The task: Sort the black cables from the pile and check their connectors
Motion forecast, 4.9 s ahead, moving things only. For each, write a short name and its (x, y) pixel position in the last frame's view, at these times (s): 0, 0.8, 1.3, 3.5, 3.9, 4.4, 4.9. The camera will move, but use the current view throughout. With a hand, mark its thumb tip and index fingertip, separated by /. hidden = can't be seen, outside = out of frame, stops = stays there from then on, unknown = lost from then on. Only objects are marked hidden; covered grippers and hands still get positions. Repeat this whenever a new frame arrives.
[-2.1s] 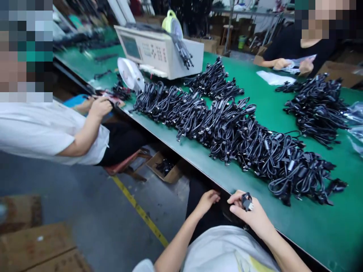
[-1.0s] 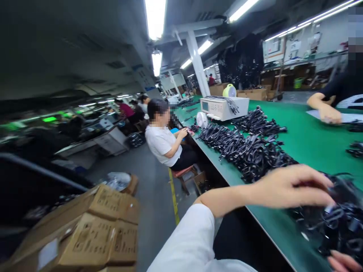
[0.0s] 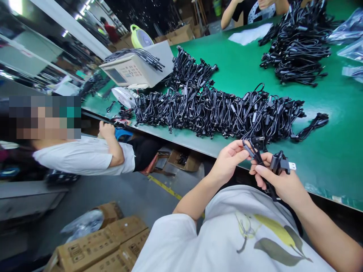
bundled black USB cable: (278, 166) (280, 183) (282, 176) (301, 158) (294, 155) (289, 153) (290, 151)
bundled black USB cable: (259, 162) (261, 171) (263, 178) (281, 154) (276, 153) (275, 159) (275, 157)
left hand: (252, 151)/(250, 148) (253, 154)/(257, 150) (251, 152)/(257, 151) (255, 189)/(256, 182) (254, 187)/(253, 180) (252, 179)/(250, 179) (252, 178)/(250, 179)
right hand: (253, 165)/(252, 165) (257, 179)/(259, 178) (258, 176)/(252, 182) (271, 158)/(273, 154) (268, 154)/(268, 154) (267, 153)/(271, 160) (267, 152)/(272, 159)

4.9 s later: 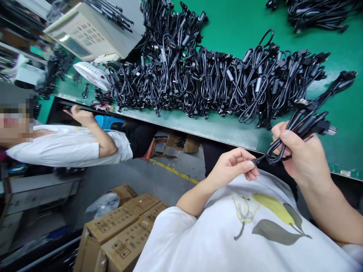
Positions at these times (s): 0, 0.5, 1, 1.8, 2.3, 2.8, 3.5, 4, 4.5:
bundled black USB cable: (309, 127) (330, 141) (327, 140) (325, 140) (335, 145) (243, 159) (264, 146) (281, 135) (264, 147)
bundled black USB cable: (287, 136) (297, 151) (295, 151) (292, 150) (293, 153) (234, 156) hidden hidden hidden
left hand: (256, 164)/(253, 163) (254, 149)/(259, 147) (254, 149)/(257, 149) (254, 149)/(257, 147) (254, 153)/(257, 149) (229, 168)/(231, 173) (222, 145)/(225, 145) unknown
right hand: (276, 131)/(282, 139) (296, 139)/(302, 148) (292, 137)/(299, 148) (291, 137)/(300, 148) (291, 140)/(300, 148) (232, 165)/(234, 159) unknown

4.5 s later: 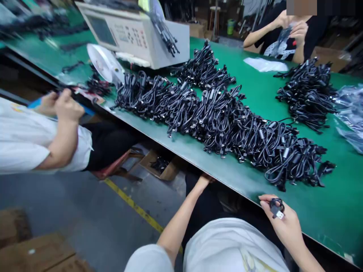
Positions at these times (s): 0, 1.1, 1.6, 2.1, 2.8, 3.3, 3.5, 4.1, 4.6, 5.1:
bundled black USB cable: (277, 209) (333, 209) (322, 232) (314, 226) (317, 233) (291, 242) (296, 249) (320, 224) outside outside
bundled black USB cable: hidden (311, 197) (309, 224) (304, 219) (305, 222) (288, 218) (294, 219) (317, 252) (344, 215) (351, 221)
right hand: (263, 203)/(261, 202) (313, 210)/(292, 190) (315, 230)/(288, 224) (299, 230)/(277, 218) (304, 237)/(280, 225) (295, 233)/(286, 219) (301, 240)/(292, 221) (303, 227)/(288, 220) (343, 215)/(336, 211) (349, 220)/(339, 214)

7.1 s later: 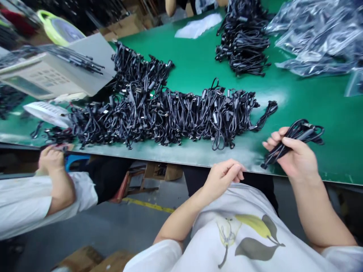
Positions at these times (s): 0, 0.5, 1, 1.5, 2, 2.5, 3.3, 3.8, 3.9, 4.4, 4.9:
bundled black USB cable: (298, 138) (312, 141) (289, 150) (255, 176) (252, 171) (247, 183) (256, 172) (244, 169) (245, 165) (282, 149) (283, 149)
bundled black USB cable: (265, 116) (270, 107) (264, 136) (230, 171) (228, 172) (229, 165) (226, 180) (231, 187) (233, 177) (258, 149) (259, 150)
left hand: (242, 163)/(248, 171) (267, 122)/(269, 117) (269, 146)/(265, 137) (231, 163)/(223, 159) (224, 158)/(223, 157) (225, 165)/(224, 152) (217, 157)/(222, 150) (227, 160)/(232, 153) (225, 158)/(231, 149) (251, 185)/(245, 180) (251, 184)/(245, 181)
right hand: (278, 138)/(280, 135) (293, 136)/(293, 137) (271, 148)/(266, 137) (236, 184)/(231, 174) (232, 179)/(229, 177) (245, 176)/(235, 165) (235, 179)/(235, 170) (233, 176)/(228, 176) (234, 171)/(230, 170) (248, 149)/(252, 147) (249, 150)/(252, 148)

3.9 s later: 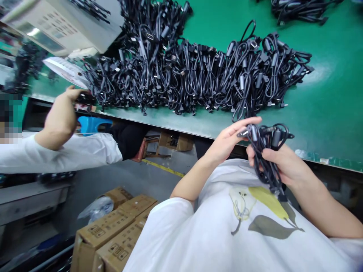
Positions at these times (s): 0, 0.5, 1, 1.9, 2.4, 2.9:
bundled black USB cable: (276, 142) (344, 126) (344, 126) (345, 130) (347, 141) hidden
bundled black USB cable: (260, 153) (306, 123) (307, 124) hidden hidden hidden
bundled black USB cable: hidden hidden hidden (301, 79) (311, 129) (275, 148)
left hand: (251, 132)/(258, 124) (277, 165)/(268, 160) (277, 164)/(267, 160) (295, 92)/(295, 92) (323, 125)/(311, 120) (256, 126)/(263, 121)
right hand: (262, 147)/(253, 147) (286, 124)/(292, 122) (287, 125)/(290, 124) (330, 121)/(333, 120) (314, 139)/(309, 136) unknown

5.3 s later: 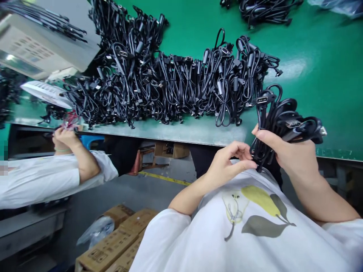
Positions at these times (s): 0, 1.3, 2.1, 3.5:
bundled black USB cable: (292, 130) (296, 126) (307, 129) (266, 148)
bundled black USB cable: (264, 127) (269, 145) (273, 148) (248, 152)
left hand: (260, 166)/(249, 155) (251, 159)/(243, 154) (255, 160)/(247, 151) (244, 144)/(242, 125)
right hand: (258, 132)/(259, 129) (277, 140)/(275, 130) (278, 147)/(277, 136) (246, 154)/(242, 149)

